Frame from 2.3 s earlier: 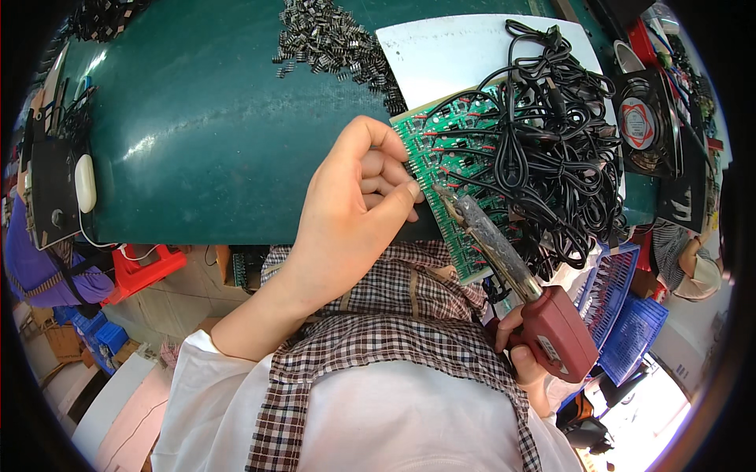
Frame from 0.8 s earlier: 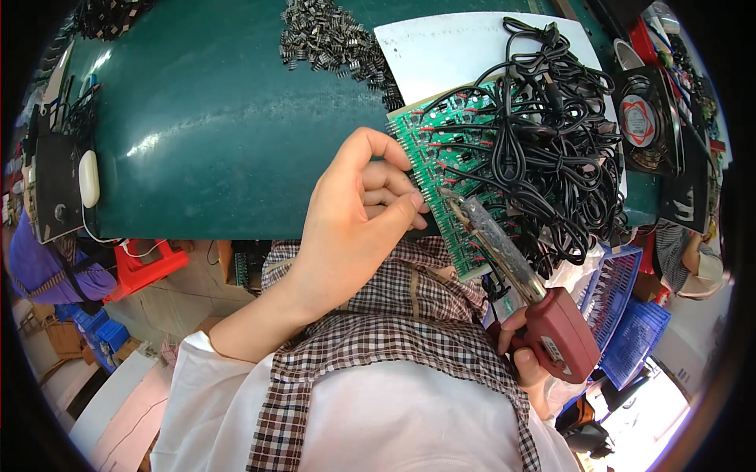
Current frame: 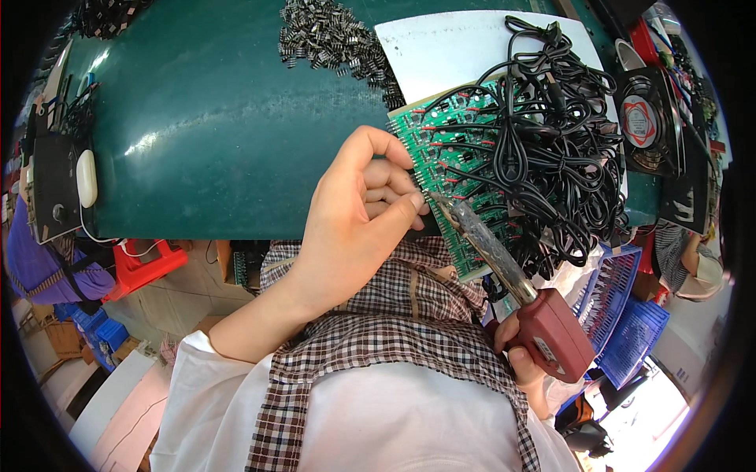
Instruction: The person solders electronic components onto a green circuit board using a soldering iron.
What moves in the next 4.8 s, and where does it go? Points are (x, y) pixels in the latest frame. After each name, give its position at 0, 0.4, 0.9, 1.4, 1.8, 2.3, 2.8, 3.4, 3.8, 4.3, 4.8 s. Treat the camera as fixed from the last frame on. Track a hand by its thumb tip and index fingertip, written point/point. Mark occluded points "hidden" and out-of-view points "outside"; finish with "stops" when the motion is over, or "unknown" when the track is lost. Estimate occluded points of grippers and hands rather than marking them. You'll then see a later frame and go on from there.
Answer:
small black pin connector: hidden hidden hidden hidden hidden hidden (315, 96) (349, 151) (358, 178) (370, 213) (414, 215)
left hand: (419, 197)/(406, 166) (417, 198)/(405, 167) (418, 197)/(406, 166) (351, 126)/(335, 87) (317, 80)/(307, 77) (329, 86)/(318, 78) (309, 99)/(307, 94) (339, 162)/(341, 148) (287, 169)/(291, 151) (363, 213)/(368, 198) (405, 218)/(412, 208)
right hand: (501, 354)/(503, 339) (507, 349)/(506, 328) (499, 345)/(511, 315) (512, 354)/(515, 303) (502, 346)/(510, 305) (513, 353)/(513, 300) (519, 353)/(523, 295) (521, 358)/(527, 298) stops

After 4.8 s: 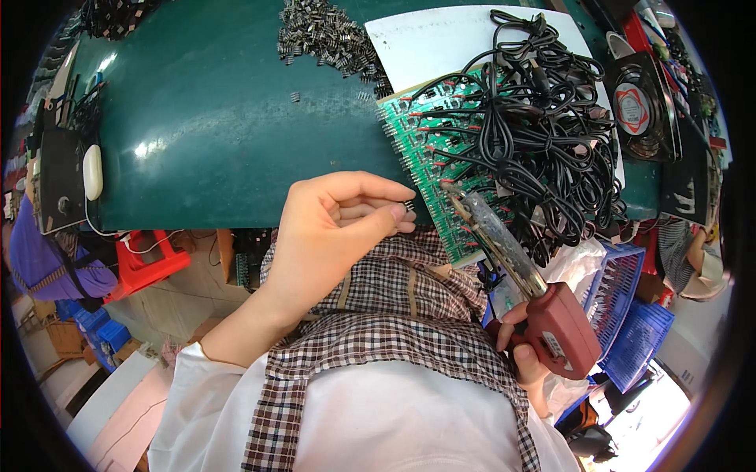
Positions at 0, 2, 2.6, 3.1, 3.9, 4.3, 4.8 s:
soldering gun with dark red handle: (543, 299) (533, 307) (529, 311) (551, 318) (712, 248) hidden (554, 323)
small black pin connector: (409, 206) (421, 198) (422, 199) (433, 196) hidden hidden hidden
small black pin connector: (295, 97) (295, 97) (295, 97) (295, 97) hidden hidden (426, 220)
left hand: (397, 206)/(405, 197) (414, 197)/(411, 155) (414, 201)/(409, 153) (291, 105)/(278, 86) (281, 118)/(286, 106) (306, 116)/(312, 111) (420, 220)/(407, 196)
right hand: (521, 354)/(529, 290) (502, 354)/(505, 337) (500, 353)/(515, 317) (515, 365)/(514, 326) (691, 257)/(706, 245) (693, 369)/(705, 335) (510, 394)/(517, 327)

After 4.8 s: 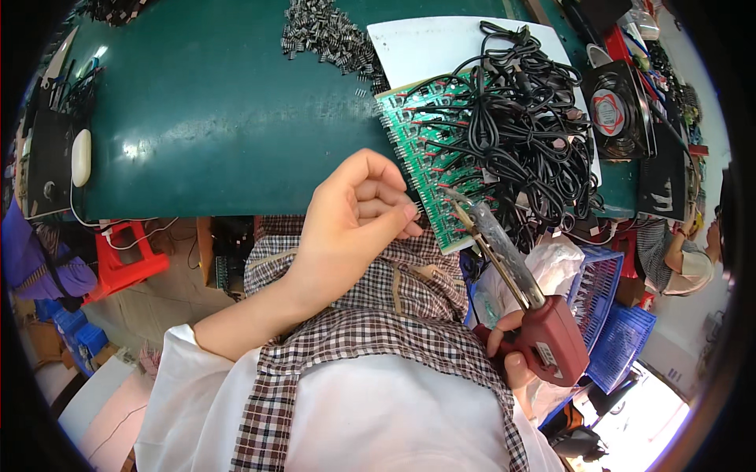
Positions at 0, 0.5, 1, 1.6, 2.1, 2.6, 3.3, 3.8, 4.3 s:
soldering gun with dark red handle: (540, 310) (530, 303) (523, 299) (519, 302) (525, 309) (534, 311) (537, 310) (531, 311) (521, 307)
small black pin connector: (360, 92) (360, 92) (360, 92) (360, 92) (360, 92) (360, 92) (404, 212) (424, 216) (421, 215)
left hand: (411, 209)/(399, 187) (408, 202)/(404, 171) (411, 199)/(401, 173) (413, 198)/(402, 172) (413, 198)/(402, 172) (350, 106)/(339, 82) (397, 215)/(398, 201) (419, 215)/(405, 188) (417, 216)/(406, 187)
right hand: (503, 380)/(504, 317) (511, 354)/(511, 296) (500, 350)/(507, 299) (493, 350)/(492, 330) (497, 356)/(493, 337) (502, 362)/(502, 317) (512, 359)/(505, 313) (513, 361)/(514, 304) (499, 351)/(493, 336)

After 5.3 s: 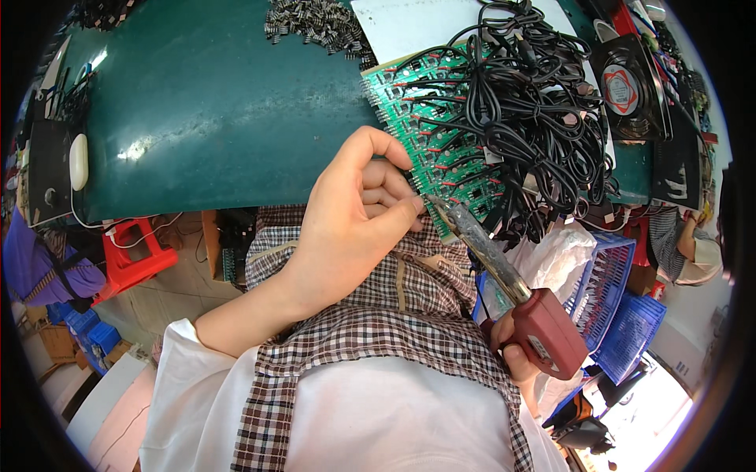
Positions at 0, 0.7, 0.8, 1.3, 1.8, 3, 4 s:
soldering gun with dark red handle: (528, 304) (529, 308) (537, 310) (542, 312) (543, 307) (532, 311) (528, 310)
small black pin connector: hidden hidden hidden (299, 42) (393, 201) (430, 215) hidden
left hand: (415, 203)/(405, 166) (300, 54)/(287, 40) (283, 46)/(271, 31) (289, 46)/(282, 40) (385, 203)/(386, 187) (423, 216)/(413, 181) unknown
right hand: (500, 352)/(502, 329) (503, 358)/(512, 309) (502, 366)/(505, 322) (517, 372)/(518, 316) (524, 365)/(520, 309) (514, 363)/(517, 302) (502, 358)/(511, 310)

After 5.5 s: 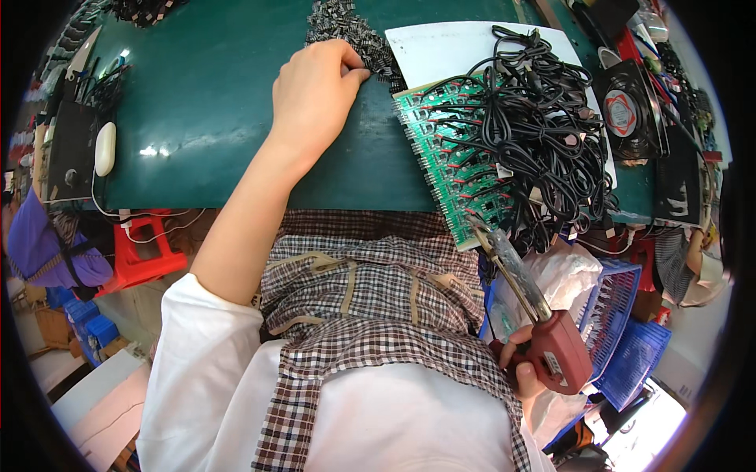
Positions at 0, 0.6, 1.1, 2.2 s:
small black pin connector: hidden (365, 80) (432, 236) (449, 237)
left hand: (360, 71)/(353, 69) (358, 80)/(356, 75) (421, 230)/(426, 211) (443, 239)/(435, 218)
right hand: (522, 376)/(525, 328) (523, 378)/(524, 327) (524, 382)/(526, 330) (509, 369)/(508, 359)

